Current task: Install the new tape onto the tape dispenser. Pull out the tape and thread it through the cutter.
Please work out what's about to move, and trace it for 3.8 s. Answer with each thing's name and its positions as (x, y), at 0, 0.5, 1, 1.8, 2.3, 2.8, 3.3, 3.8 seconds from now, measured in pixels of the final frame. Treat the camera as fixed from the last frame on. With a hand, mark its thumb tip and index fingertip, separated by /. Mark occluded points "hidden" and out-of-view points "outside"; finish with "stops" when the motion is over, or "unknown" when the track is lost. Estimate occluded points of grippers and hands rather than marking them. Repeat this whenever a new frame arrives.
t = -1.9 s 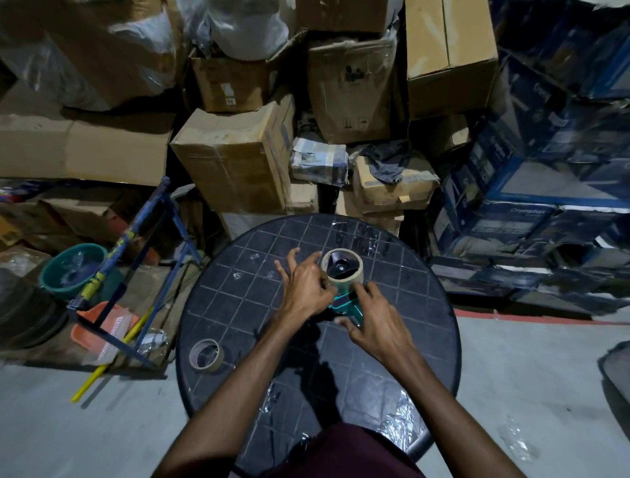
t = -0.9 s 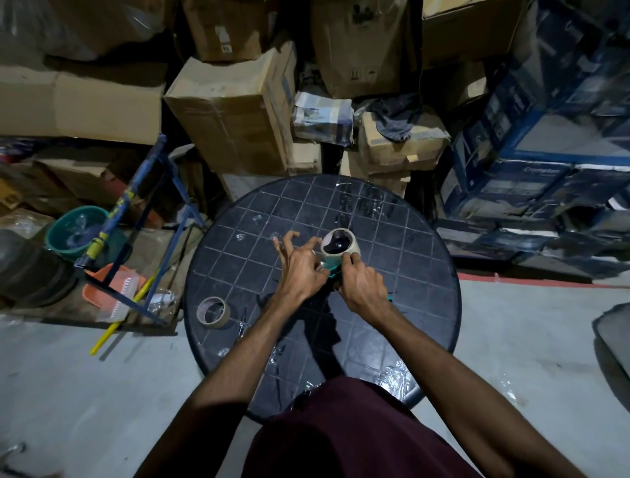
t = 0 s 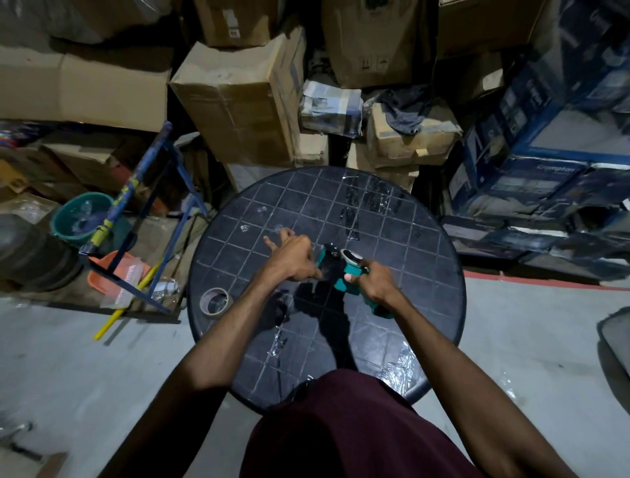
teal tape dispenser with tape roll: (345, 273) (343, 278) (342, 276) (339, 244) (308, 248) (292, 256) (307, 245) (310, 245)
left hand: (322, 281)/(305, 277) (319, 258)/(306, 253) (317, 244)/(315, 236) (343, 254)/(354, 268) (318, 262)/(319, 259) (294, 282)/(297, 277) (320, 255)/(319, 259) (322, 255)/(322, 260)
right hand: (346, 276)/(354, 269) (347, 278)/(350, 272) (349, 275)/(345, 274) (347, 245)/(347, 239) (371, 250)/(366, 257) (360, 275)/(356, 284) (342, 265)/(351, 248) (360, 242)/(359, 240)

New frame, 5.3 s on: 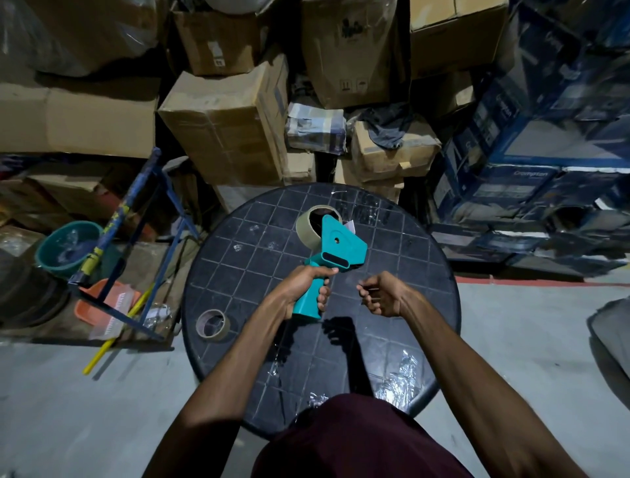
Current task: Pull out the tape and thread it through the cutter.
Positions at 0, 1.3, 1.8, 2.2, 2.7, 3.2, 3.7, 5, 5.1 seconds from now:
teal tape dispenser with tape roll: (328, 254) (389, 305) (425, 348) (413, 399) (404, 406) (408, 383) (408, 377) (409, 392) (408, 392)
left hand: (338, 276)/(327, 282) (393, 324)/(391, 327) (440, 372)/(436, 377) (431, 432)/(426, 436) (414, 433)/(422, 435) (426, 408)/(425, 407) (423, 403)/(423, 405) (423, 419)/(424, 426) (423, 418)/(422, 425)
right hand: (362, 287)/(359, 291) (406, 313)/(400, 320) (434, 352)/(427, 350) (431, 351)/(437, 355) (421, 372)/(421, 398) (421, 369)/(416, 377) (423, 366)/(417, 369) (421, 367)/(419, 366) (420, 365)/(422, 365)

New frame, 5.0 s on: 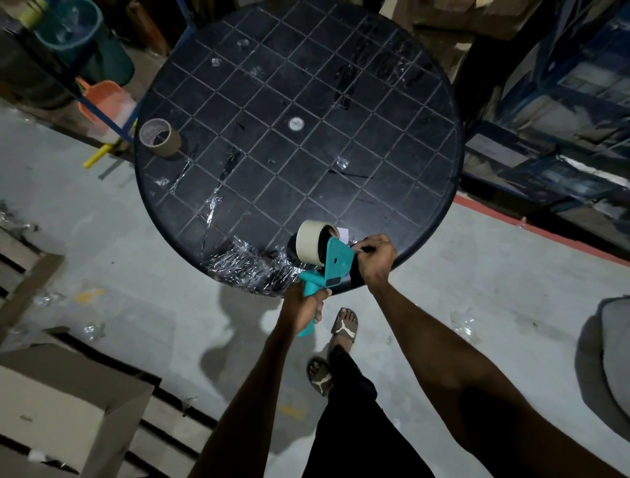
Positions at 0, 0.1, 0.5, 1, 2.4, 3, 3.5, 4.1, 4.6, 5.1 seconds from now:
teal tape dispenser with tape roll: (326, 266) (325, 266) (328, 267) (314, 295) (301, 332) (283, 320) (269, 310) (250, 304) (214, 212) (227, 151)
left hand: (326, 293)/(325, 299) (326, 292)/(323, 298) (325, 292)/(322, 297) (305, 328)/(301, 330) (284, 369)/(280, 363) (282, 349)/(260, 341) (279, 353)/(256, 337) (261, 360)/(243, 342) (226, 270)/(209, 253) (234, 203)/(219, 185)
right hand: (360, 254)/(355, 250) (360, 252)/(359, 252) (360, 273)/(360, 255) (360, 273)/(364, 255) (376, 288)/(339, 264) (344, 308)/(320, 264) (330, 329)/(326, 269) (307, 312)/(309, 247) (275, 218)/(276, 151) (247, 162)/(269, 100)

